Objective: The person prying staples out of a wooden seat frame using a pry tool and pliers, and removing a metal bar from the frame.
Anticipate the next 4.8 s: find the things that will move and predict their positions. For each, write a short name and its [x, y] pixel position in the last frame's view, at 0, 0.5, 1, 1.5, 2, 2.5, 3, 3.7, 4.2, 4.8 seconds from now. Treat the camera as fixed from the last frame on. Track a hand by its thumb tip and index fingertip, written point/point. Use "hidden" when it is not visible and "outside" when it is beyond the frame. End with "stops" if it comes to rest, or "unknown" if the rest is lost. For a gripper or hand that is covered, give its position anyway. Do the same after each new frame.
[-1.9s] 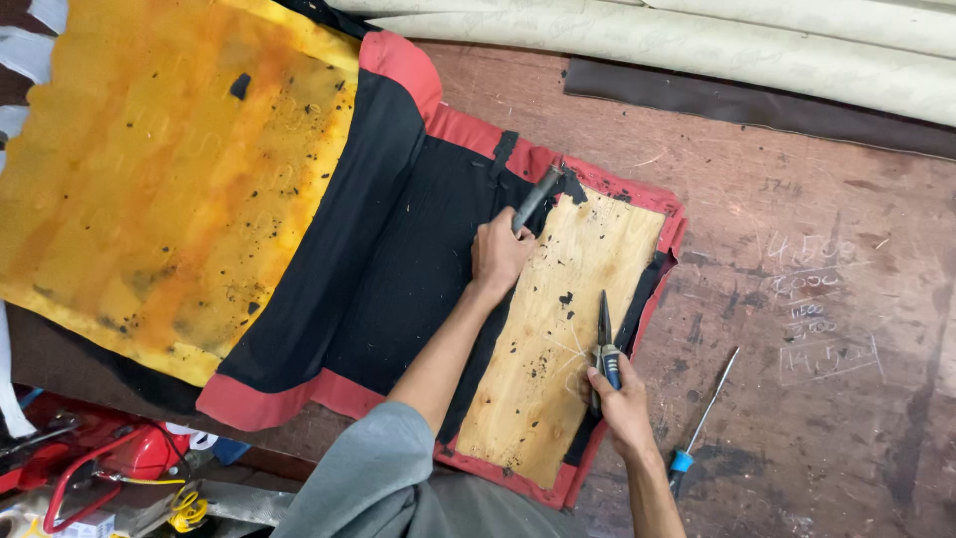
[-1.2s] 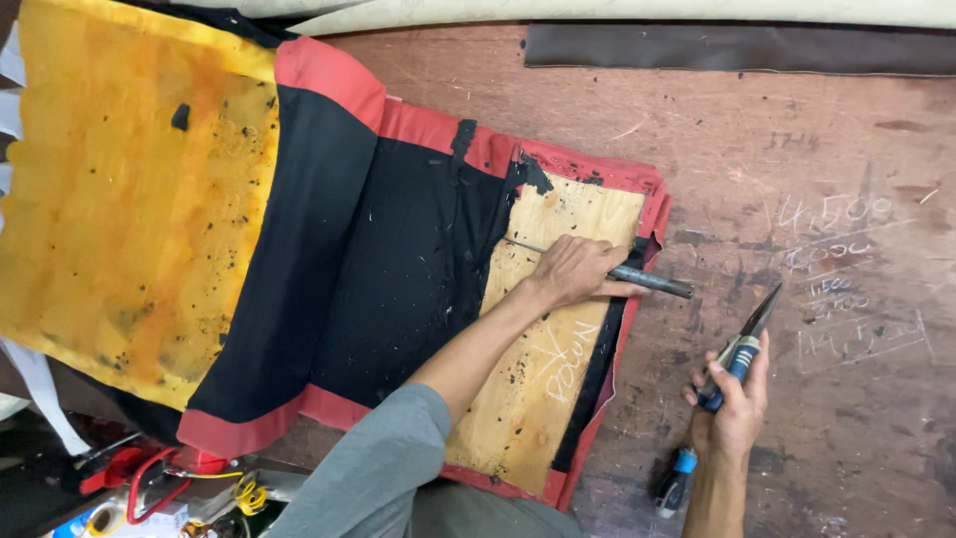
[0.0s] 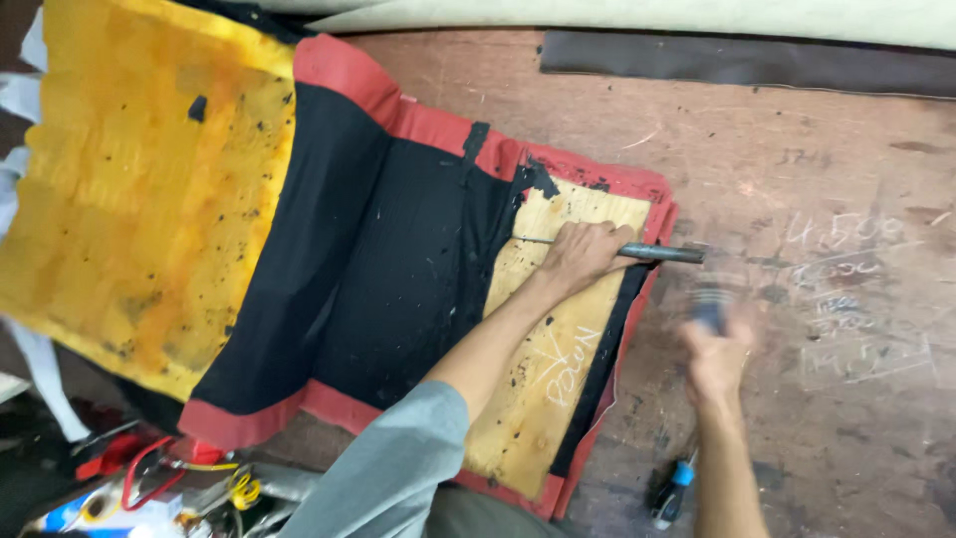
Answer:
pry tool with dark metal handle: [615, 248] [604, 256] [482, 195] [619, 290] [618, 278] [623, 282] [614, 272] [454, 189] [461, 245] [461, 241]
blue-handled needle-nose pliers: [710, 306] [698, 310] [683, 325] [716, 374] [766, 359] [738, 360] [710, 339] [684, 364] [530, 318] [518, 294]
left hand: [639, 260]/[616, 244] [628, 274]/[606, 249] [510, 189]/[500, 214] [628, 300]/[616, 287] [618, 270]/[613, 269] [623, 274]/[617, 276] [635, 281]/[609, 264] [481, 178]/[474, 212] [480, 246]/[466, 231] [472, 238]/[463, 243]
right hand: [695, 327]/[746, 283] [674, 334]/[708, 286] [645, 334]/[699, 313] [680, 377]/[736, 365] [732, 361]/[789, 350] [706, 359]/[762, 344] [711, 361]/[749, 334] [655, 387]/[705, 348] [522, 338]/[518, 319] [521, 317]/[523, 286]

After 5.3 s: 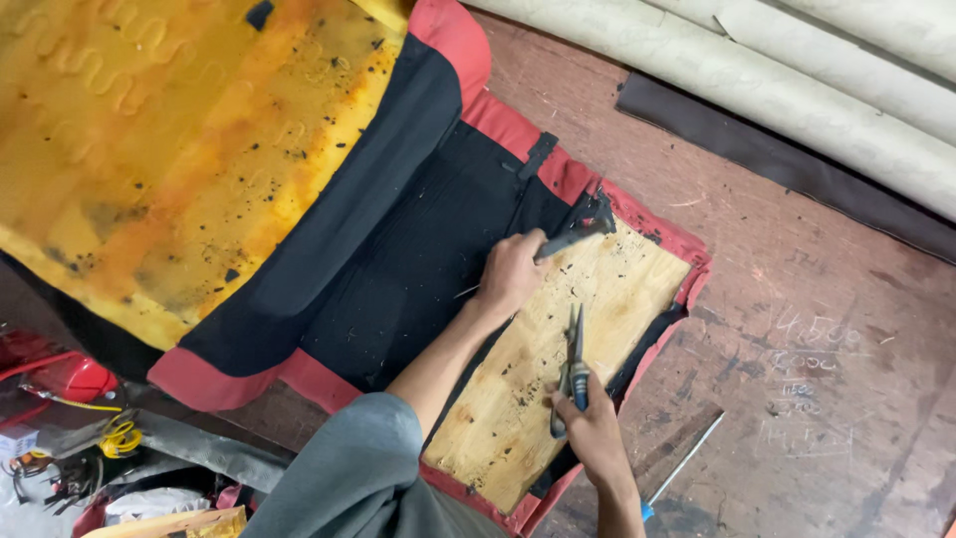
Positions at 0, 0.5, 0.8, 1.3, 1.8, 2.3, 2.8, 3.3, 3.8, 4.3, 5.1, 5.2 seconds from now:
pry tool with dark metal handle: [538, 253] [544, 301] [543, 307] [543, 308] [550, 303] [610, 334] [684, 308] [682, 291] [683, 296] [675, 292] [571, 210] [556, 227]
blue-handled needle-nose pliers: [575, 374] [612, 309] [604, 296] [613, 286] [662, 334] [641, 363] [724, 414] [888, 433] [827, 404] [815, 402] [670, 352] [642, 325]
left hand: [545, 254]/[540, 251] [547, 290]/[552, 282] [550, 287]/[554, 279] [552, 286]/[551, 289] [556, 288]/[556, 285] [629, 331]/[623, 317] [717, 308]/[697, 296] [702, 294]/[689, 277] [710, 312]/[692, 283] [689, 287]/[680, 279] [594, 217]/[576, 214] [579, 239]/[559, 240]
right hand: [556, 390]/[557, 375] [607, 337]/[612, 299] [618, 323]/[603, 288] [615, 318]/[609, 304] [649, 350]/[648, 337] [626, 374]/[632, 354] [715, 421]/[722, 398] [843, 429]/[947, 444] [791, 403]/[876, 397] [789, 402]/[858, 389] [650, 369]/[653, 353] [632, 357]/[637, 330]

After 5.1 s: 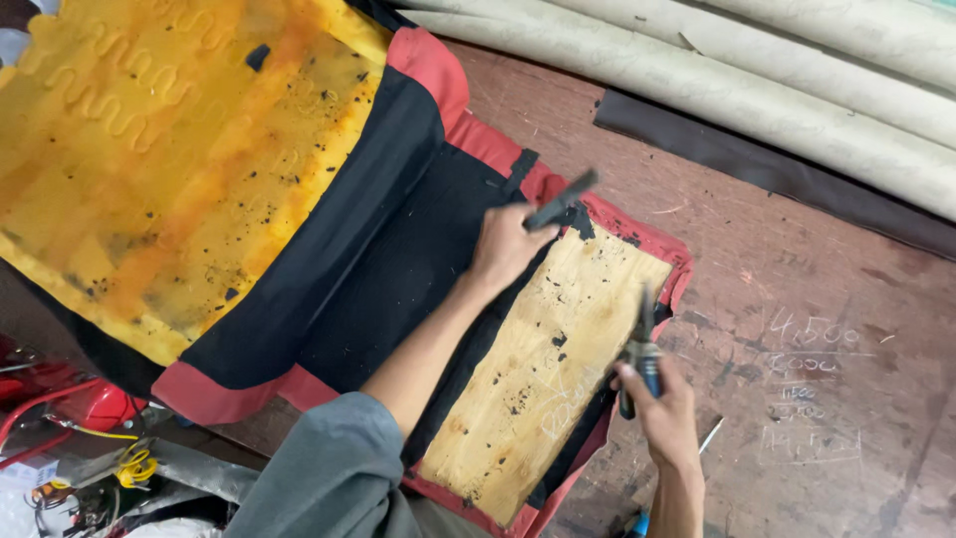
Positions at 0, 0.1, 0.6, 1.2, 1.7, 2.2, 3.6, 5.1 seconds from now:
pry tool with dark metal handle: [535, 221] [524, 239] [520, 251] [522, 247] [516, 248] [648, 305] [641, 299] [532, 233]
blue-handled needle-nose pliers: [641, 353] [611, 328] [583, 300] [579, 276] [612, 293] [675, 415] [748, 403] [621, 320]
left hand: [556, 226]/[540, 225] [546, 249]/[527, 251] [543, 266]/[521, 265] [539, 262]/[520, 258] [540, 263]/[518, 258] [673, 329]/[659, 299] [659, 323]/[659, 298] [558, 250]/[534, 244]
right hand: [622, 370]/[625, 355] [603, 359]/[607, 333] [587, 324]/[586, 298] [580, 294]/[576, 274] [599, 318]/[607, 303] [656, 421]/[664, 401] [708, 393]/[750, 366] [610, 341]/[613, 329]

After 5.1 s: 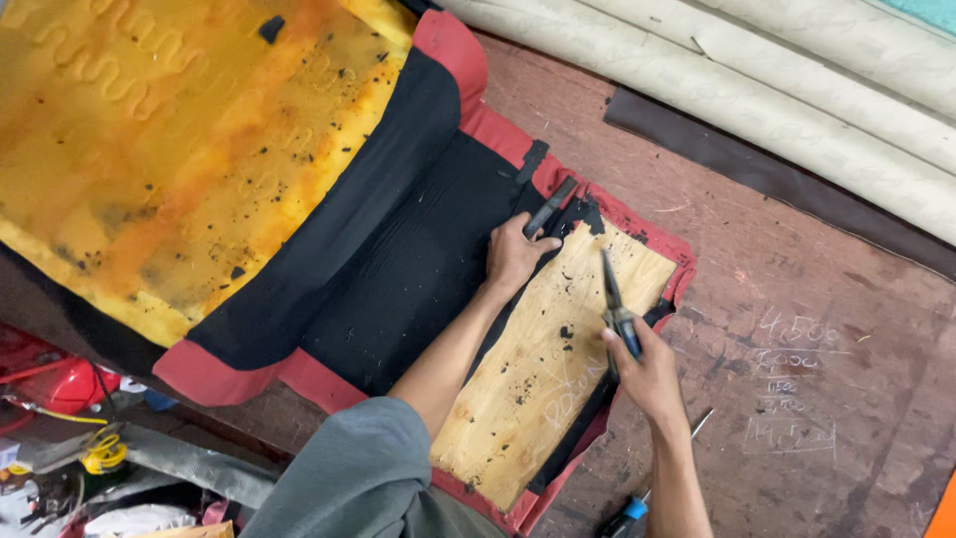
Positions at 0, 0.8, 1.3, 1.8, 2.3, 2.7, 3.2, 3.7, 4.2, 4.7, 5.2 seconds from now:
pry tool with dark metal handle: [533, 226] [528, 231] [529, 238] [519, 290] [481, 330] [464, 323] [457, 337] [423, 336] [407, 341] [511, 312] [581, 219]
blue-handled needle-nose pliers: [618, 314] [596, 281] [595, 270] [579, 423] [547, 459] [545, 456] [530, 492] [519, 493] [532, 493] [695, 453] [705, 419]
left hand: [559, 243]/[535, 237] [554, 255]/[528, 247] [557, 263]/[527, 255] [529, 286]/[525, 273] [484, 364]/[466, 344] [471, 352]/[452, 348] [458, 360]/[448, 351] [433, 361]/[424, 356] [421, 362]/[410, 358] [519, 325]/[501, 325] [584, 237]/[580, 232]
right hand: [608, 333]/[609, 322] [587, 302]/[590, 289] [591, 288]/[604, 291] [567, 434]/[565, 435] [529, 466]/[541, 457] [524, 462]/[534, 457] [510, 493]/[518, 486] [500, 498]/[507, 493] [519, 511]/[521, 494] [677, 462]/[703, 446] [691, 428]/[724, 418]

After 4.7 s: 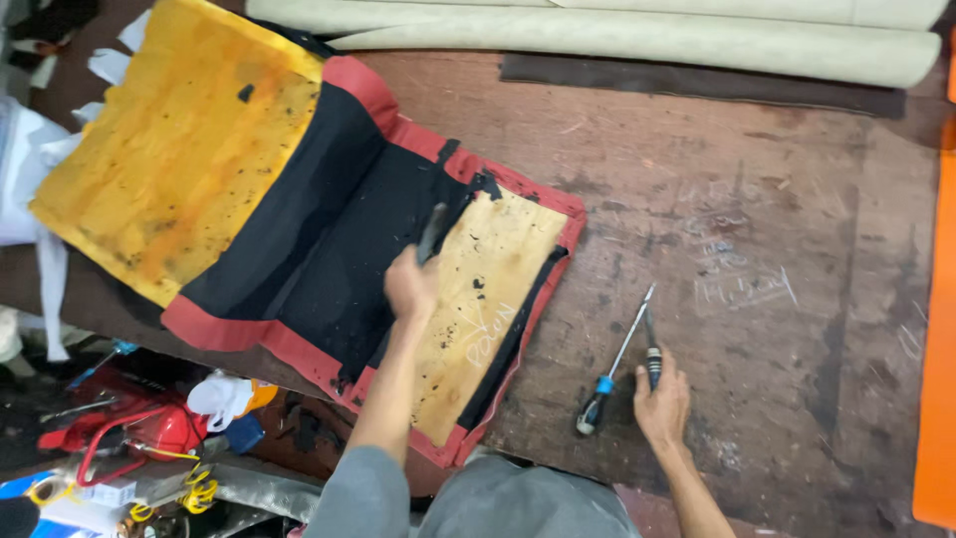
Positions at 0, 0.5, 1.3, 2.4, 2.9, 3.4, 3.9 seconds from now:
pry tool with dark metal handle: [426, 247] [477, 172] [491, 183] [492, 178] [486, 191] [456, 213] [442, 238]
blue-handled needle-nose pliers: [653, 354] [661, 324] [665, 326] [575, 209] [526, 180] [522, 184] [519, 187]
left hand: [436, 256]/[422, 259] [485, 185]/[479, 182] [489, 179]/[487, 174] [492, 191]/[485, 184] [487, 199]/[482, 195] [469, 218]/[470, 211] [463, 238]/[461, 245]
right hand: [638, 367]/[659, 346] [653, 338]/[677, 317] [657, 338]/[681, 317] [570, 224]/[584, 198] [522, 192]/[539, 167] [505, 201]/[533, 175] [499, 209]/[529, 175]

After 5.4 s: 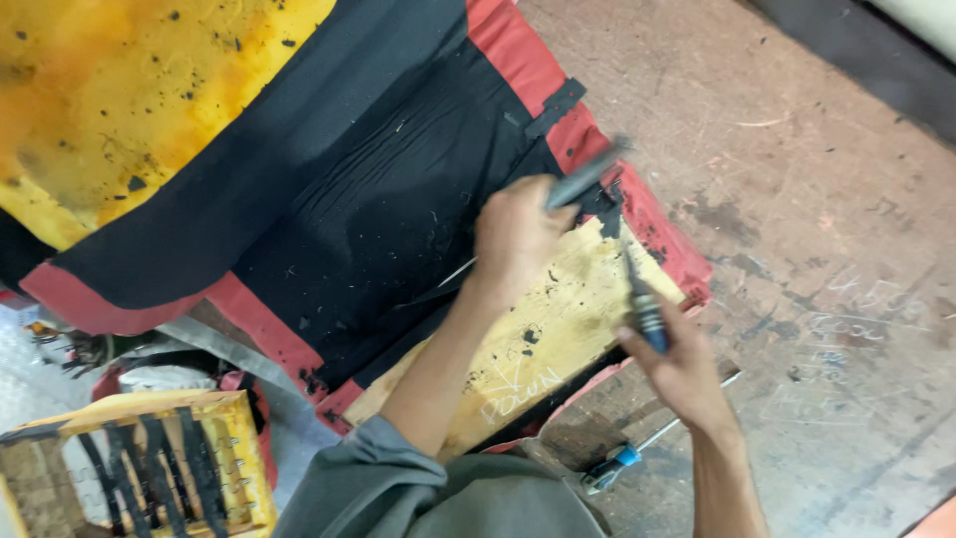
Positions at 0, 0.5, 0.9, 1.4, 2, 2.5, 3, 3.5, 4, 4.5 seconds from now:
blue-handled needle-nose pliers: [641, 296] [605, 273] [613, 265] [760, 268] [612, 272] [637, 246] [604, 269] [601, 281] [614, 262] [636, 248]
left hand: [576, 206]/[554, 201] [562, 220]/[536, 215] [562, 220]/[537, 215] [563, 217]/[542, 206] [564, 216]/[541, 198] [563, 213]/[546, 201] [560, 216]/[546, 208] [566, 215]/[548, 204] [566, 208]/[548, 190] [573, 206]/[557, 191]
right hand: [624, 329]/[635, 295] [601, 306]/[602, 274] [602, 292]/[614, 272] [764, 307]/[744, 285] [607, 306]/[603, 285] [631, 277]/[636, 275] [596, 288]/[609, 274] [586, 297]/[591, 302] [592, 277]/[595, 281] [623, 273]/[646, 249]

